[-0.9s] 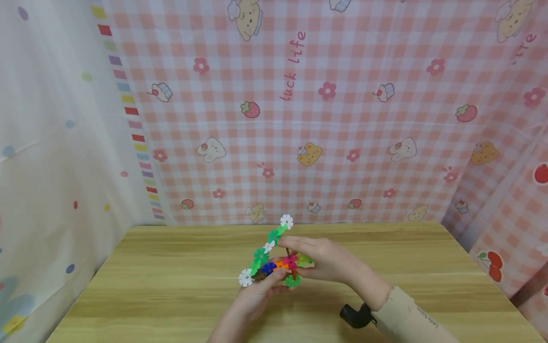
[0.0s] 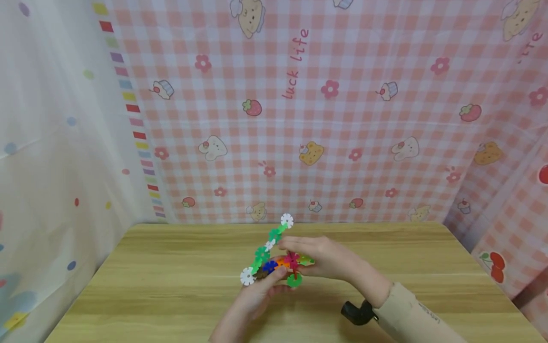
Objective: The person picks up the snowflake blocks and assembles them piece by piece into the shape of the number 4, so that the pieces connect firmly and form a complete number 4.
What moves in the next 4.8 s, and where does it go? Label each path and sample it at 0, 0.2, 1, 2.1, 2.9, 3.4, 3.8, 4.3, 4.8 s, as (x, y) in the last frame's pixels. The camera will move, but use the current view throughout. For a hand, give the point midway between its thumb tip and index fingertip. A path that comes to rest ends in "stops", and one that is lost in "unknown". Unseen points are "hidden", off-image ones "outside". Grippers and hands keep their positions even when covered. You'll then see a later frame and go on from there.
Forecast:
multicolored snowflake block assembly: (276, 260) (275, 259) (263, 253) (264, 253) (265, 253) (272, 258) (277, 261) stops
green snowflake block: hidden hidden (302, 258) (305, 264) (308, 265) (319, 229) (303, 235) (293, 243) (291, 244)
left hand: (289, 259) (288, 258) (276, 253) (277, 252) (278, 252) (284, 259) (289, 262) stops
right hand: (286, 256) (285, 252) (294, 256) (297, 259) (304, 257) (316, 223) (301, 227) (292, 235) (289, 236)

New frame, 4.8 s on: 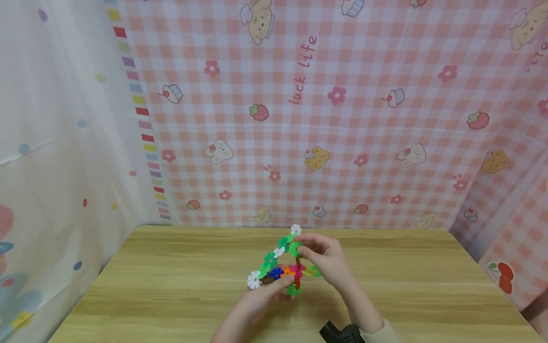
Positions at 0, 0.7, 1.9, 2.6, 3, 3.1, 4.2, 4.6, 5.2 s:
left hand: (293, 267) (293, 266) (294, 265) (288, 257) (289, 258) (289, 258) (285, 268) (294, 268) (297, 267)
right hand: (294, 241) (290, 251) (298, 247) (294, 260) (290, 268) stops

